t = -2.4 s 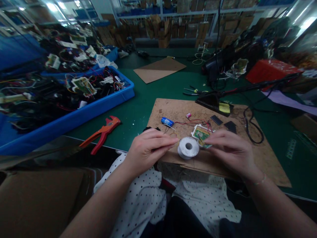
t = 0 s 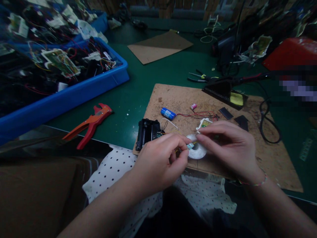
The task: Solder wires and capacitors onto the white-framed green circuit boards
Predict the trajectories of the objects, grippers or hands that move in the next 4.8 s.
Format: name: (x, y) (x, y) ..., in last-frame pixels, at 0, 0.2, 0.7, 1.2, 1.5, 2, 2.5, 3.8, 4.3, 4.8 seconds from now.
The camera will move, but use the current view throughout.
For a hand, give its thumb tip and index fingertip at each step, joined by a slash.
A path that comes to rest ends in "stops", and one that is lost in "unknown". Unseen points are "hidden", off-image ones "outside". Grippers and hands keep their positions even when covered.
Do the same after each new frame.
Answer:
black and red soldering iron: (263, 75) (263, 75) (263, 75) outside outside (264, 146) (251, 146) hidden (221, 143) (224, 143)
left hand: (185, 152)/(185, 155) (184, 153)/(185, 157) (184, 153)/(188, 154) (186, 150)/(190, 152) (185, 151)/(190, 152) (186, 151)/(188, 154) (185, 153)/(187, 158) (185, 152)/(187, 158) (186, 152)/(189, 154) (158, 137)/(151, 129)
right hand: (199, 138)/(200, 134) (239, 114)/(245, 105) (259, 83)/(270, 84) outside/(310, 70) outside/(301, 104) (267, 134)/(264, 145) (246, 134)/(247, 145) unknown

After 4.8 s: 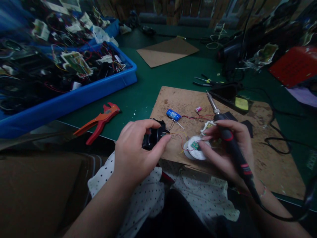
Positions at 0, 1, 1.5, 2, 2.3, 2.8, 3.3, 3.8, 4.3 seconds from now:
black and red soldering iron: (231, 142) (231, 145) (231, 146) (249, 146) (251, 146) stops
black plastic housing with wires: (154, 135) (156, 128) stops
left hand: (165, 136)/(159, 128) (190, 152)/(191, 155) (190, 147)/(192, 150) (190, 151)/(192, 155) stops
right hand: (201, 150)/(218, 122) (202, 148)/(216, 123) (203, 148)/(216, 124) (213, 140)/(234, 119) unknown

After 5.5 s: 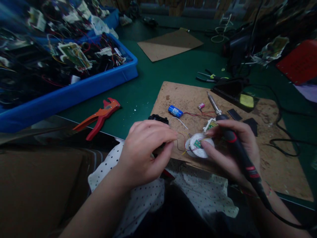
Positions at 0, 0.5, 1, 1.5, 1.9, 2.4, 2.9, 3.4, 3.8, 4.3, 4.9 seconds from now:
black and red soldering iron: (234, 145) (235, 144) (234, 145) (235, 145) (235, 145) (235, 144) (234, 145) (235, 144) (236, 144) (275, 136) (266, 154)
black plastic housing with wires: (158, 120) (158, 120) (158, 120) (163, 122) (163, 124) (160, 129) (157, 129) stops
left hand: (168, 144)/(177, 140) (178, 151)/(188, 154) (179, 153)/(191, 154) (173, 141)/(173, 139) (176, 142)/(175, 139) (188, 156)/(201, 152) (192, 150)/(195, 151) (191, 147)/(194, 148) (190, 148)/(191, 151) (189, 150)/(191, 153) (189, 150)/(191, 153)
right hand: (204, 145)/(217, 122) (203, 146)/(217, 122) (204, 146)/(218, 123) (204, 145)/(217, 122) (204, 145)/(217, 122) (204, 145)/(216, 123) (204, 145)/(216, 123) (204, 146)/(216, 123) (203, 147)/(217, 123) (279, 135)/(267, 116) (278, 142)/(258, 152)

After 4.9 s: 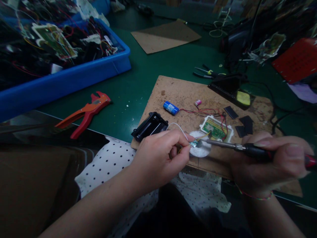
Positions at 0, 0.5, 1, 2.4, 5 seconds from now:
black and red soldering iron: (265, 154) (259, 154) (259, 154) (234, 144) (274, 148)
black plastic housing with wires: (150, 126) (150, 126) (150, 126) (154, 119) (149, 125)
left hand: (184, 149)/(186, 152) (184, 149)/(186, 153) (184, 149)/(186, 153) (169, 138)/(179, 133) (185, 146)/(187, 149)
right hand: (279, 141)/(256, 151) (258, 141)/(246, 151) (258, 141)/(246, 150) (200, 145)/(217, 118) outside/(284, 145)

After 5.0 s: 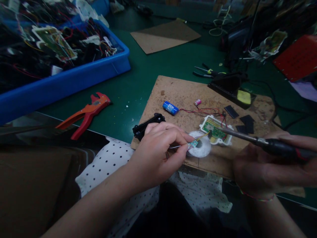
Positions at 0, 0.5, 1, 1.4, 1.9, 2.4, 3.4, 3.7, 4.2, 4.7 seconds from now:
black and red soldering iron: (275, 147) (262, 157) (259, 154) (260, 155) (267, 153) (269, 152) (277, 74) (287, 76) stops
white-framed green circuit board: (216, 131) (216, 131) (216, 131) (216, 131) (216, 131) (216, 131) (216, 131) (216, 131) (218, 133) (226, 104)
small green circuit board: (195, 143) (194, 142) (194, 142) (194, 143) (194, 143) (194, 143) (195, 144) (193, 146) (192, 149) hidden
black plastic housing with wires: (148, 125) (148, 125) (148, 125) (148, 125) (148, 125) (148, 125) (148, 125) (148, 125) (150, 118) (176, 125)
left hand: (184, 146)/(186, 149) (184, 146)/(186, 149) (184, 147)/(185, 150) (184, 145)/(185, 148) (184, 146)/(185, 150) (184, 146)/(186, 150) (183, 147)/(184, 153) (184, 149)/(185, 153) (168, 157)/(173, 150) (202, 82)/(208, 59)
right hand: outside/(286, 144) (276, 148)/(248, 151) (264, 143)/(243, 151) (264, 143)/(244, 151) (260, 143)/(240, 142) (258, 136)/(238, 132) (264, 61)/(252, 77) (254, 91)/(252, 92) (215, 116)/(222, 123) (231, 57)/(213, 68)

